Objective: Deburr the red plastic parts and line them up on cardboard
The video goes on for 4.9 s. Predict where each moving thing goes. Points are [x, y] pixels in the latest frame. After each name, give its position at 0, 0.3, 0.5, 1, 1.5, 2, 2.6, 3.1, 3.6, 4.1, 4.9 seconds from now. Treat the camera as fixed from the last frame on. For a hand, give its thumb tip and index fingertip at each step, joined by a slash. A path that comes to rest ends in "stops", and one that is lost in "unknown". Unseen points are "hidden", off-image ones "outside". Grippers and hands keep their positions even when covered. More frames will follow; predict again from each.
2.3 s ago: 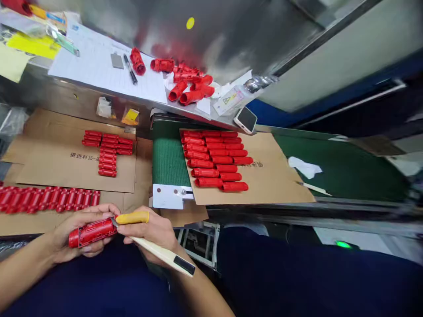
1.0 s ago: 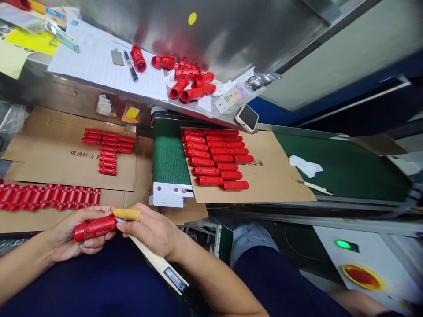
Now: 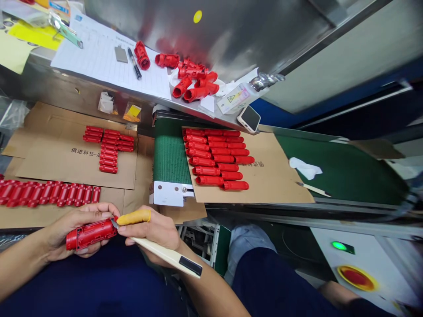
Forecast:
cream utility knife: [165, 254] [166, 256] [166, 257] [168, 252] [163, 271] [165, 225] [168, 245] [168, 245] [166, 269] [159, 244] [165, 227]
left hand: [115, 211]/[114, 221] [114, 213]/[115, 222] [114, 213]/[114, 222] [114, 214]/[114, 222] [115, 218]/[113, 228] [115, 215]/[117, 224] [113, 217]/[117, 227] [113, 218]/[114, 227] [115, 225]/[115, 233] [118, 214]/[118, 222] [110, 195]/[106, 192]
right hand: [122, 241]/[118, 235] [121, 242]/[116, 235] [124, 242]/[117, 235] [126, 239]/[122, 233] [122, 240]/[122, 238] [128, 230]/[124, 223] [127, 242]/[122, 233] [126, 242]/[122, 233] [123, 244]/[117, 237] [123, 272]/[119, 271] [137, 213]/[135, 206]

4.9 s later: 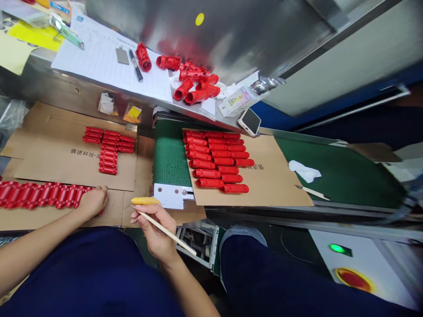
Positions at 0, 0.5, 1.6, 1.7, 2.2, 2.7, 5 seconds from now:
cream utility knife: [165, 231] [171, 227] [152, 220] [153, 221] [138, 248] [148, 251] [140, 285]
red plastic tube part: [102, 203] [102, 192] stops
red plastic tube part: [92, 140] [96, 134] [94, 202] [97, 202] hidden [86, 185] [77, 207]
left hand: [110, 197]/[106, 193] [105, 142]/[102, 139] [89, 199]/[88, 200] [92, 202]/[91, 195] [103, 190]/[96, 172] [97, 190]/[95, 177] [102, 191]/[108, 191]
right hand: [137, 217]/[135, 210] [146, 211]/[142, 220] [119, 203]/[121, 215] [122, 204]/[123, 217] [103, 225]/[104, 222] [111, 231]/[105, 221] [92, 258]/[84, 246]

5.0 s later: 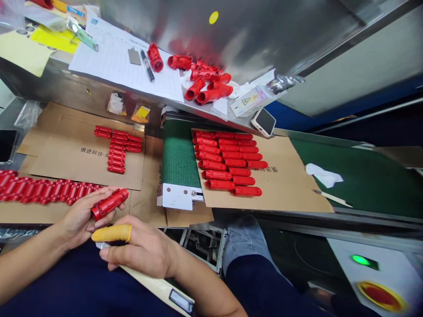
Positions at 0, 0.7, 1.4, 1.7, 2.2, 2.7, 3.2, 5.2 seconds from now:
cream utility knife: [153, 284] [154, 252] [155, 254] [155, 255] [158, 243] [166, 233] [152, 246] [164, 233]
red plastic tube part: [110, 204] [102, 197] [102, 198] [99, 198] [103, 199] [106, 199] [112, 204] [107, 199]
left hand: [113, 191]/[119, 191] [102, 198]/[88, 188] [103, 198]/[87, 190] [101, 199]/[85, 191] [104, 195]/[91, 187] [107, 198]/[98, 190] [115, 207]/[110, 201] [119, 205]/[109, 191]
right hand: [106, 255]/[98, 243] [125, 223]/[122, 212] [125, 222]/[123, 211] [126, 223]/[123, 213] [126, 220]/[124, 213] [150, 241]/[139, 234] [122, 220]/[119, 207] [135, 209]/[133, 204]

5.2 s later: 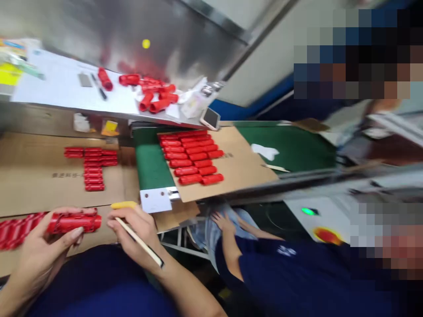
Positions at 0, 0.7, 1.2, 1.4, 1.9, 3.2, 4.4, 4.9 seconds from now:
cream utility knife: [137, 240] [128, 258] [128, 272] [141, 239] [127, 266] [130, 261] [157, 243] [142, 232]
red plastic tube part: [74, 223] [63, 227] [67, 225] [63, 225] [63, 237] [67, 237] [97, 222] [97, 216]
red plastic tube part: [73, 155] [73, 155] [73, 155] [73, 155] [73, 155] [73, 155] [73, 155] [79, 176]
left hand: [87, 225]/[77, 213] [78, 227]/[67, 217] [78, 222]/[69, 230] [75, 231]/[66, 227] [81, 237]/[66, 227] [79, 236]/[69, 228] [102, 199]/[99, 194] unknown
right hand: [106, 224]/[104, 220] [98, 238]/[90, 231] [98, 240]/[88, 234] [110, 249]/[104, 238] [98, 240]/[89, 227] [98, 239]/[92, 227] [131, 221]/[127, 219] [116, 216]/[122, 220]

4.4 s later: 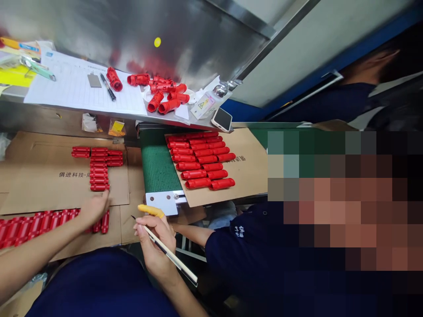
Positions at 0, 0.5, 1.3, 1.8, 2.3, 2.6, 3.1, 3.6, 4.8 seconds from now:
cream utility knife: [167, 251] [150, 237] [147, 228] [143, 221] [140, 222] [142, 222] [149, 223] [138, 263] [139, 265]
red plastic tube part: [81, 154] [86, 174] [99, 219] [94, 229] [99, 233] [99, 232] [96, 224] [86, 215] [85, 217]
right hand: [140, 225]/[136, 223] [125, 219]/[130, 223] [113, 218]/[118, 226] [109, 219]/[119, 228] [104, 222]/[117, 231] [105, 220]/[118, 230] [112, 216]/[119, 226] [101, 233]/[100, 230] [99, 252]/[91, 243]

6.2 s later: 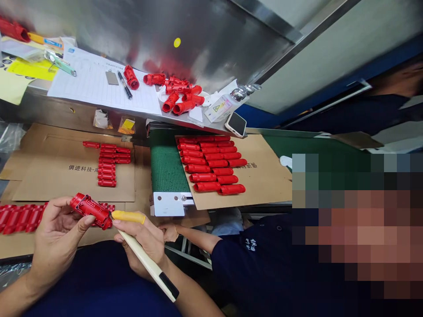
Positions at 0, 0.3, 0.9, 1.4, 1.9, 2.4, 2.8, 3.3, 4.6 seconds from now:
cream utility knife: [147, 262] [149, 259] [147, 260] [153, 252] [150, 261] [153, 219] [142, 259] [143, 262] [148, 218]
red plastic tube part: [92, 211] [92, 211] [97, 212] [93, 212] [92, 213] [98, 220] stops
left hand: [94, 213]/[79, 204] [92, 212]/[78, 203] [97, 205]/[89, 197] [93, 209]/[84, 197] [92, 208]/[86, 193] [98, 215]/[94, 199] [102, 223]/[93, 217] [103, 224]/[95, 218] [87, 226]/[107, 207]
right hand: [118, 235]/[111, 221] [119, 235]/[114, 225] [118, 229]/[113, 223] [120, 233]/[115, 226] [113, 246]/[107, 234] [128, 215]/[124, 210] [113, 239]/[109, 224] [113, 238]/[108, 222] [118, 216]/[120, 223]

